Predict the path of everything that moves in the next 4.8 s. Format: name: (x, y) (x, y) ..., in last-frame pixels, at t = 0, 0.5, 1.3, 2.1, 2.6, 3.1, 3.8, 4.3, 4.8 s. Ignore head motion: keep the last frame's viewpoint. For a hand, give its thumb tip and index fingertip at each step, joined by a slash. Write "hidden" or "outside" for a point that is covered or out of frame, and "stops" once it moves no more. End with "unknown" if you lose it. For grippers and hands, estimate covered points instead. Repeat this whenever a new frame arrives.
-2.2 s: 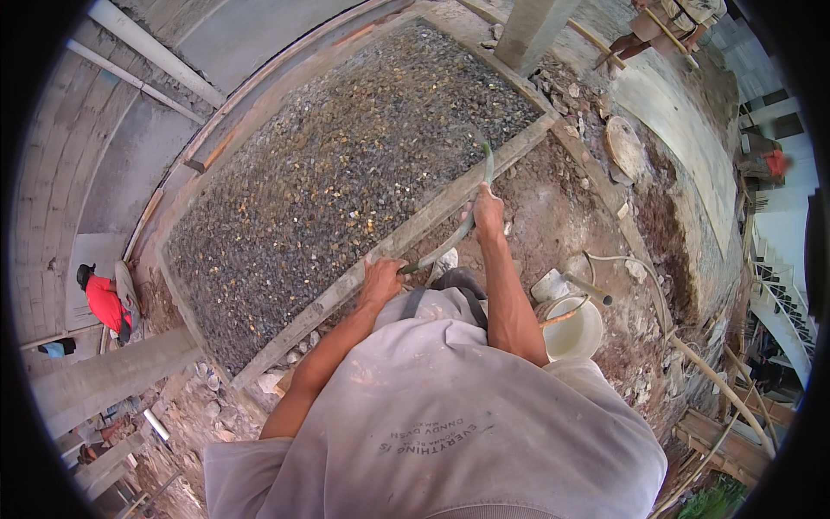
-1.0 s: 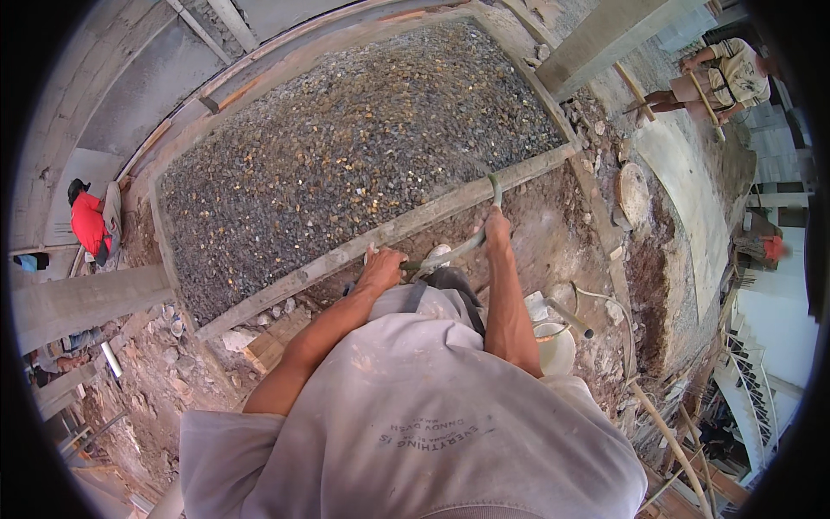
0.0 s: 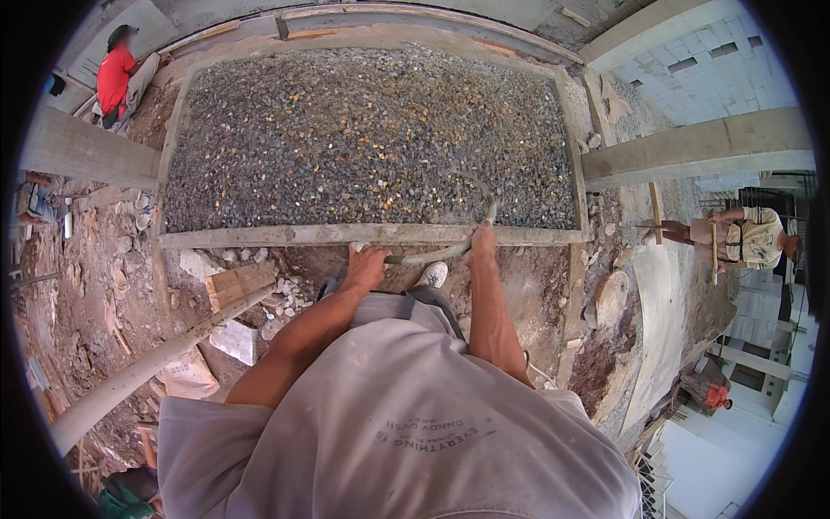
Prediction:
translucent green water hose: (436, 256) (455, 261) (456, 271) (470, 267) (474, 280) (471, 287) (465, 287) (473, 285) (489, 282)
left hand: (384, 268)/(387, 256) (406, 274)/(406, 261) (410, 281)/(411, 269) (423, 271)/(428, 267) (431, 281)/(434, 272) (424, 284)/(428, 273) (417, 284)/(423, 276) (427, 283)/(431, 274) (443, 279)/(446, 268)
right hand: (487, 220)/(475, 225) (504, 225)/(493, 228) (501, 248)/(500, 247) (529, 242)/(519, 246) (535, 256)/(523, 259) (523, 265)/(512, 267) (513, 262)/(503, 266) (524, 260)/(514, 263) (545, 254)/(532, 260)

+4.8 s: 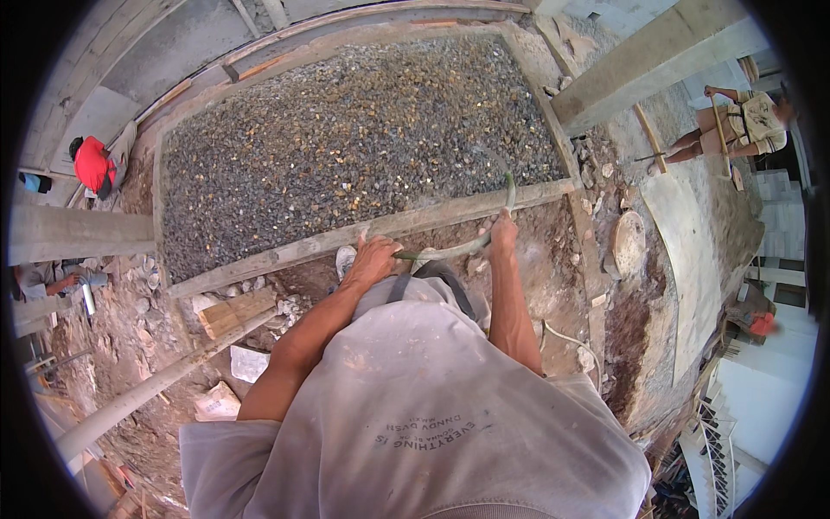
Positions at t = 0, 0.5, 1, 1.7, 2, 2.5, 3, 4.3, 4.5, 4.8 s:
translucent green water hose: (447, 253) (450, 241) (453, 226) (464, 202) (486, 179) (511, 142) (495, 139) (515, 147) (519, 145) (521, 146)
left hand: (396, 262)/(399, 250) (402, 256)/(402, 243) (406, 249)/(405, 237) (418, 230)/(414, 217) (439, 210)/(436, 195) (468, 181)/(462, 166) (455, 180)/(448, 167) (473, 185)/(467, 169) (478, 184)/(471, 168) (481, 182)/(474, 167)
right hand: (505, 208)/(492, 218) (509, 185)/(496, 196) (511, 164)/(500, 175) (525, 123)/(513, 138) (552, 95)/(538, 112) (573, 51)/(561, 70) (548, 46)/(536, 64) (580, 61)/(567, 75) (584, 62)/(572, 78) (587, 60)/(575, 77)

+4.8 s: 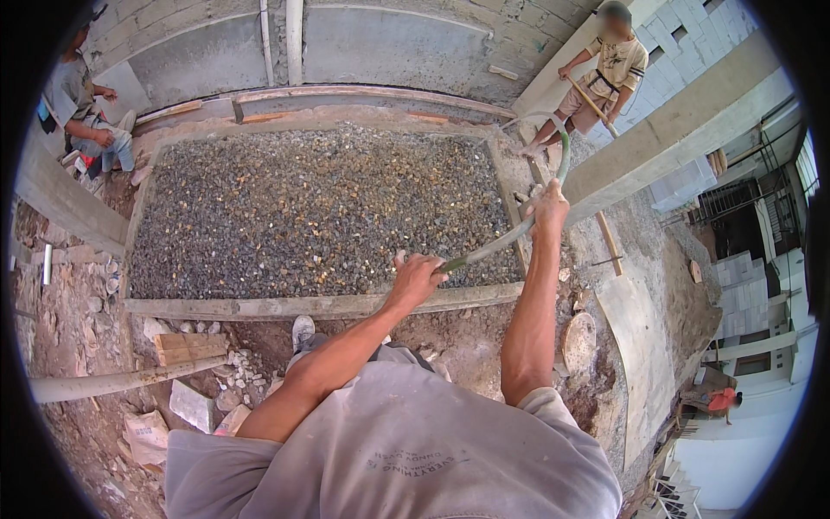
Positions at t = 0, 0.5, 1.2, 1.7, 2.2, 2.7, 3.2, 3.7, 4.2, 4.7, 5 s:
translucent green water hose: (485, 250) (490, 255) (493, 272) (492, 276) (495, 272) (492, 267) (485, 269) (488, 280) stops
left hand: (445, 278)/(441, 264) (449, 283)/(448, 269) (435, 304)/(433, 285) (431, 303)/(429, 289) (434, 300)/(431, 286) (430, 294)/(423, 280) (423, 295)/(419, 284) (417, 308)/(416, 293) stops
right hand: (554, 179)/(541, 193) (556, 183)/(543, 198) (562, 205)/(548, 216) (562, 214)/(547, 224) (568, 208)/(554, 219) (566, 201)/(552, 212) (557, 205)/(543, 215) (553, 225)/(544, 232) stops

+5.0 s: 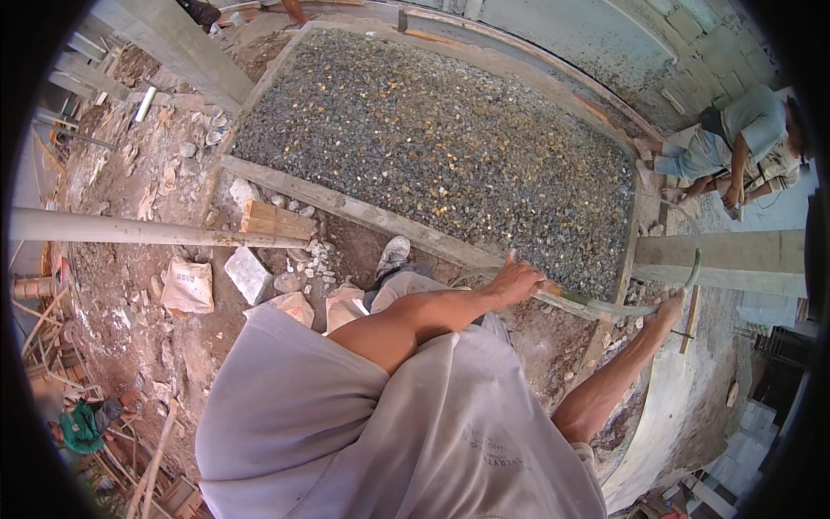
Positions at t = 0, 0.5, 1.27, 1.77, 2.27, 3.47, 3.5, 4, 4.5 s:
translucent green water hose: (607, 308) (598, 306) (601, 293) (598, 284) (598, 277) (603, 282) (603, 280) (601, 279) (588, 281)
left hand: (533, 290)/(538, 282) (533, 290)/(535, 282) (535, 283)/(537, 270) (532, 278)/(531, 265) (530, 272)/(531, 259) (534, 276)/(536, 264) (534, 276)/(536, 264) (532, 274)/(533, 260) (519, 273)/(522, 261)
right hand: (682, 288)/(673, 287) (682, 290)/(669, 292) (684, 270)/(670, 273) (682, 254)/(667, 258) (684, 244)/(670, 249) (691, 251)/(677, 252) (691, 251)/(677, 252) (690, 253)/(676, 255) (674, 251)/(658, 253)

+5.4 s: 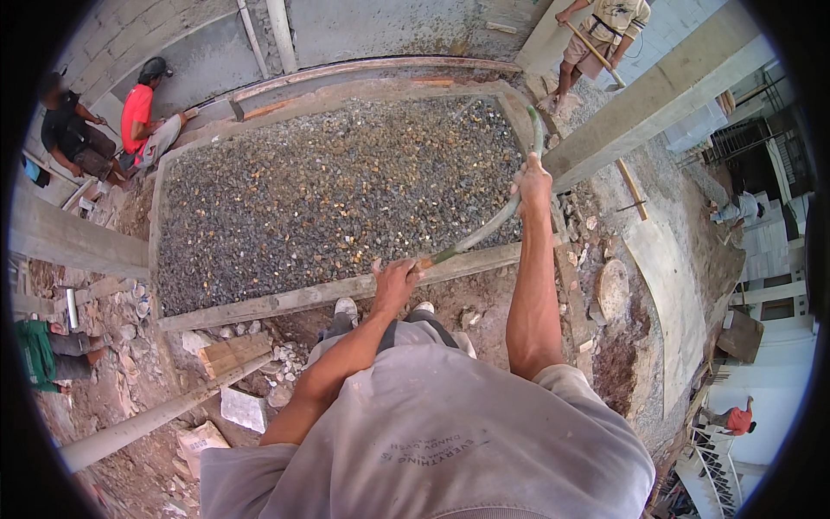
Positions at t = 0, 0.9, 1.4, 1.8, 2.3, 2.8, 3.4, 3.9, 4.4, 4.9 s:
translucent green water hose: (475, 237) (478, 243) (484, 246) (492, 245) (508, 247) (506, 255) (504, 259) (475, 270) (459, 270) (468, 269)
left hand: (421, 276)/(413, 263) (420, 279)/(414, 268) (425, 281)/(418, 268) (434, 278)/(427, 265) (447, 276)/(441, 265) (443, 283)/(436, 271) (438, 284)/(433, 274) (418, 299)/(411, 285) (401, 303)/(394, 293) (408, 299)/(402, 288)
right hand: (532, 153)/(521, 167) (537, 165)/(527, 175) (546, 172)/(534, 183) (559, 174)/(547, 184) (577, 179)/(563, 189) (571, 189)/(558, 198) (572, 195)/(557, 205) (535, 204)/(522, 216) (512, 202)/(500, 212) (530, 208)/(518, 215)

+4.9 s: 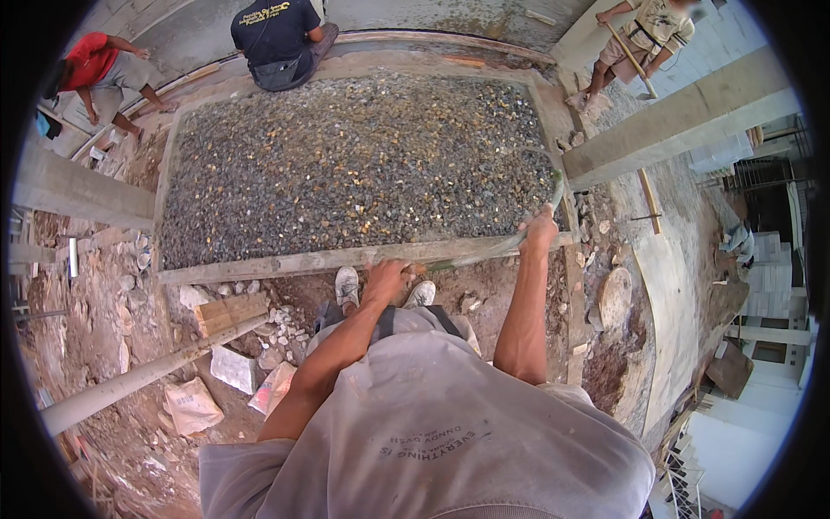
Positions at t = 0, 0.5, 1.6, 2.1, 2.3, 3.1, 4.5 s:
translucent green water hose: (477, 257) (469, 259) (459, 172) (444, 153) (447, 147) (444, 141) (434, 147)
left hand: (412, 279)/(407, 266) (407, 283)/(403, 271) (375, 268)/(369, 259) (318, 341)/(318, 343) (334, 322)/(332, 322) (367, 314)/(359, 316) (362, 307)/(356, 308)
right hand: (549, 204)/(536, 209) (537, 206)/(521, 212) (498, 113)/(486, 124) (472, 87)/(463, 101) (469, 84)/(462, 98) (449, 82)/(446, 94) (448, 91)/(443, 105)

